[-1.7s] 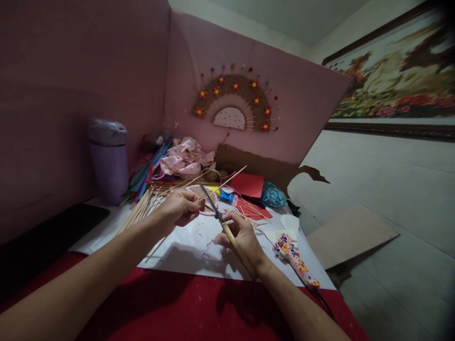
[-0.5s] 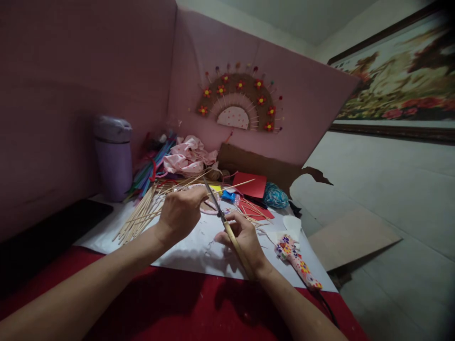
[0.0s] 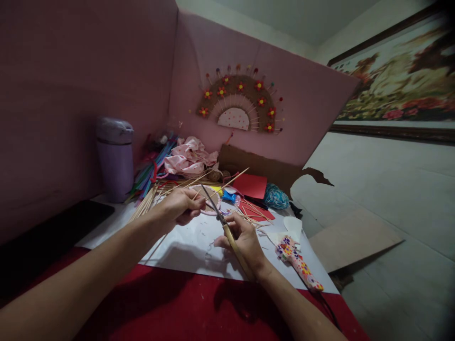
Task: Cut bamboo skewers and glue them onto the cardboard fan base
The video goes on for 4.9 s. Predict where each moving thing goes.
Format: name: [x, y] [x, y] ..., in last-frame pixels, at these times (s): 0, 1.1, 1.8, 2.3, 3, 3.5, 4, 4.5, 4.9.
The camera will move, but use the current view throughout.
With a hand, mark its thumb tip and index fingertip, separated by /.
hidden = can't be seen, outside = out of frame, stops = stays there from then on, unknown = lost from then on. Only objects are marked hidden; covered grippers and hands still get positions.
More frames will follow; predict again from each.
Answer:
gold-handled scissors: [227, 228] [228, 228] [228, 228] [229, 239] [231, 236] stops
bamboo skewer: [203, 200] [206, 196] [203, 199] [198, 191] [215, 214] [221, 216] [218, 220] [216, 216] [205, 201]
left hand: [209, 201]/[201, 208] [207, 198]/[206, 206] [206, 200]/[200, 205] [206, 190]/[199, 199] [219, 218]/[217, 222] [220, 220]/[216, 225] [215, 220]/[210, 226] [227, 221]/[216, 231] [221, 200]/[215, 208]
right hand: [211, 240]/[223, 227] [213, 237]/[225, 227] [215, 239]/[225, 227] [229, 250]/[227, 228] [234, 222]/[233, 211] [232, 222]/[233, 217] [228, 223]/[231, 229] [234, 223]/[233, 230] [253, 205]/[247, 203]

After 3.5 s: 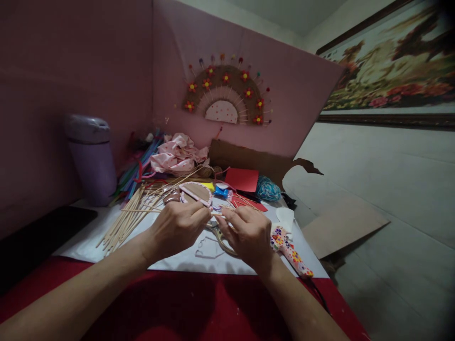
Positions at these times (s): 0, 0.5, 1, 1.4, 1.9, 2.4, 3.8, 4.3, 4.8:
bamboo skewer: [208, 213] [206, 217] [202, 213] [188, 198] [149, 176] hidden hidden hidden hidden
bamboo skewer: hidden hidden hidden hidden hidden [144, 188] [196, 172] [210, 179] [214, 180]
left hand: [206, 217]/[203, 223] [202, 217]/[198, 224] [213, 217]/[202, 229] [205, 197]/[200, 205] [164, 170]/[162, 180] [161, 165]/[161, 175] [207, 181]/[202, 192] [215, 200]/[213, 205] [211, 205]/[207, 216]
right hand: [219, 218]/[221, 212] [216, 219]/[220, 225] [221, 219]/[221, 227] [242, 199]/[236, 198] [236, 207]/[233, 202] [229, 211]/[226, 209] [205, 227]/[201, 227] [201, 227]/[200, 234] [202, 230]/[200, 237]

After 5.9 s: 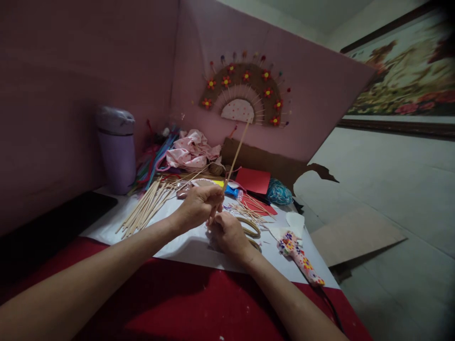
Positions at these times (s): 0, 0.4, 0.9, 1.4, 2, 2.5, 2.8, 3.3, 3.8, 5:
gold-handled scissors: [249, 227] [249, 227] [249, 227] [249, 227] [249, 227] [249, 227] [249, 227] [249, 227] [223, 224] [252, 206]
bamboo skewer: [229, 178] [229, 179] [228, 178] [232, 178] [227, 178] [228, 178] [226, 179] [229, 179] [228, 177] [207, 173]
left hand: [225, 197]/[222, 208] [224, 197]/[221, 209] [224, 196]/[222, 207] [230, 196]/[227, 204] [226, 194]/[222, 204] [227, 194]/[224, 202] [229, 190]/[228, 197] [233, 189]/[227, 199] [231, 187]/[224, 196] [213, 175]/[207, 184]
right hand: [213, 225]/[209, 227] [212, 225]/[208, 228] [212, 224]/[210, 225] [213, 225]/[209, 227] [211, 226]/[208, 228] [210, 223]/[209, 227] [209, 222]/[208, 227] [211, 223]/[207, 223] [226, 217]/[223, 220] [247, 215]/[240, 206]

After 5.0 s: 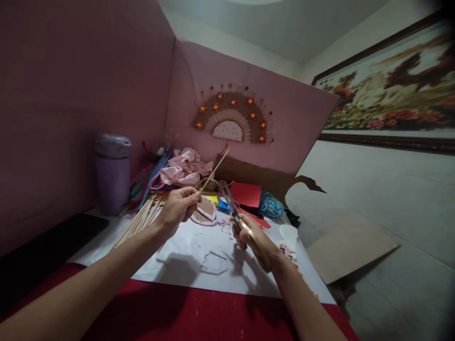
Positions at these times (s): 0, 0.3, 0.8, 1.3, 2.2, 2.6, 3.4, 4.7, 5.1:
gold-handled scissors: [240, 223] [232, 233] [230, 232] [229, 233] [227, 233] [228, 234] [227, 233] [224, 238] [224, 237]
bamboo skewer: [199, 192] [204, 198] [210, 204] [209, 206] [209, 208] [209, 207] [208, 205] stops
left hand: [205, 194]/[199, 202] [209, 199]/[204, 209] [213, 207]/[207, 216] [213, 209]/[207, 218] [213, 210]/[207, 220] [214, 210]/[207, 219] [205, 209]/[209, 213] [207, 208]/[201, 216] [201, 208]/[203, 216]
right hand: [237, 231]/[232, 222] [222, 245]/[222, 229] [221, 244]/[221, 228] [220, 244]/[222, 229] [219, 244]/[221, 228] [216, 245]/[222, 231] [215, 242]/[222, 231] [211, 248]/[219, 233] [211, 244]/[217, 234]

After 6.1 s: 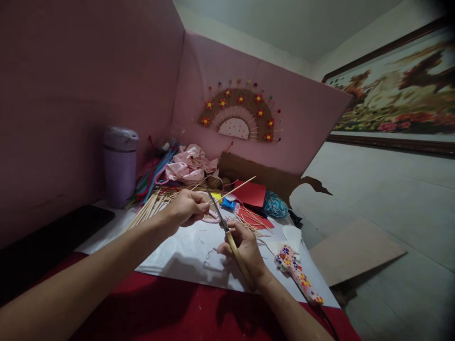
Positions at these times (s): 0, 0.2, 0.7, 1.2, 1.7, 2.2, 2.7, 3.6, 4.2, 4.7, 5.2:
bamboo skewer: [210, 203] [211, 203] [210, 202] [209, 208] [200, 195] [218, 209] [222, 222] [220, 229] [208, 209] [158, 188] hidden
left hand: [212, 207]/[202, 212] [213, 209]/[203, 211] [211, 205]/[204, 214] [211, 215]/[203, 213] [207, 193]/[201, 199] [221, 208]/[215, 219] [225, 222]/[216, 229] [217, 226]/[212, 233] [222, 206]/[219, 213] [172, 184]/[172, 191] [177, 189]/[176, 190]
right hand: [214, 246]/[222, 231] [215, 245]/[223, 231] [214, 245]/[223, 233] [218, 244]/[224, 232] [230, 256]/[228, 236] [240, 228]/[238, 229] [236, 226]/[232, 218] [229, 230]/[229, 235] [253, 218]/[245, 213] [238, 227]/[232, 220] [234, 229]/[228, 226]

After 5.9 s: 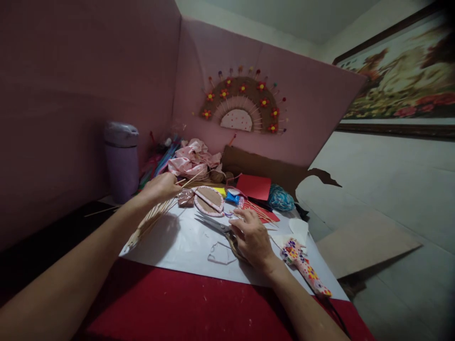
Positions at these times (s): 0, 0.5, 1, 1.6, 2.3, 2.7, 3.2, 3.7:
bamboo skewer: [174, 192] [201, 153] [227, 168] [227, 186] [233, 184] [227, 183] stops
left hand: [183, 189]/[177, 193] [212, 182]/[208, 181] [232, 206]/[228, 207] [233, 204]/[231, 211] [232, 210]/[222, 216] [226, 209]/[220, 217] [225, 208]/[218, 216] [229, 203]/[224, 212]
right hand: [234, 225]/[228, 224] [228, 226]/[223, 227] [223, 226]/[219, 235] [217, 238]/[213, 238] [213, 235]/[214, 239] [212, 234]/[215, 241] [215, 233]/[212, 240] [213, 230]/[212, 238]

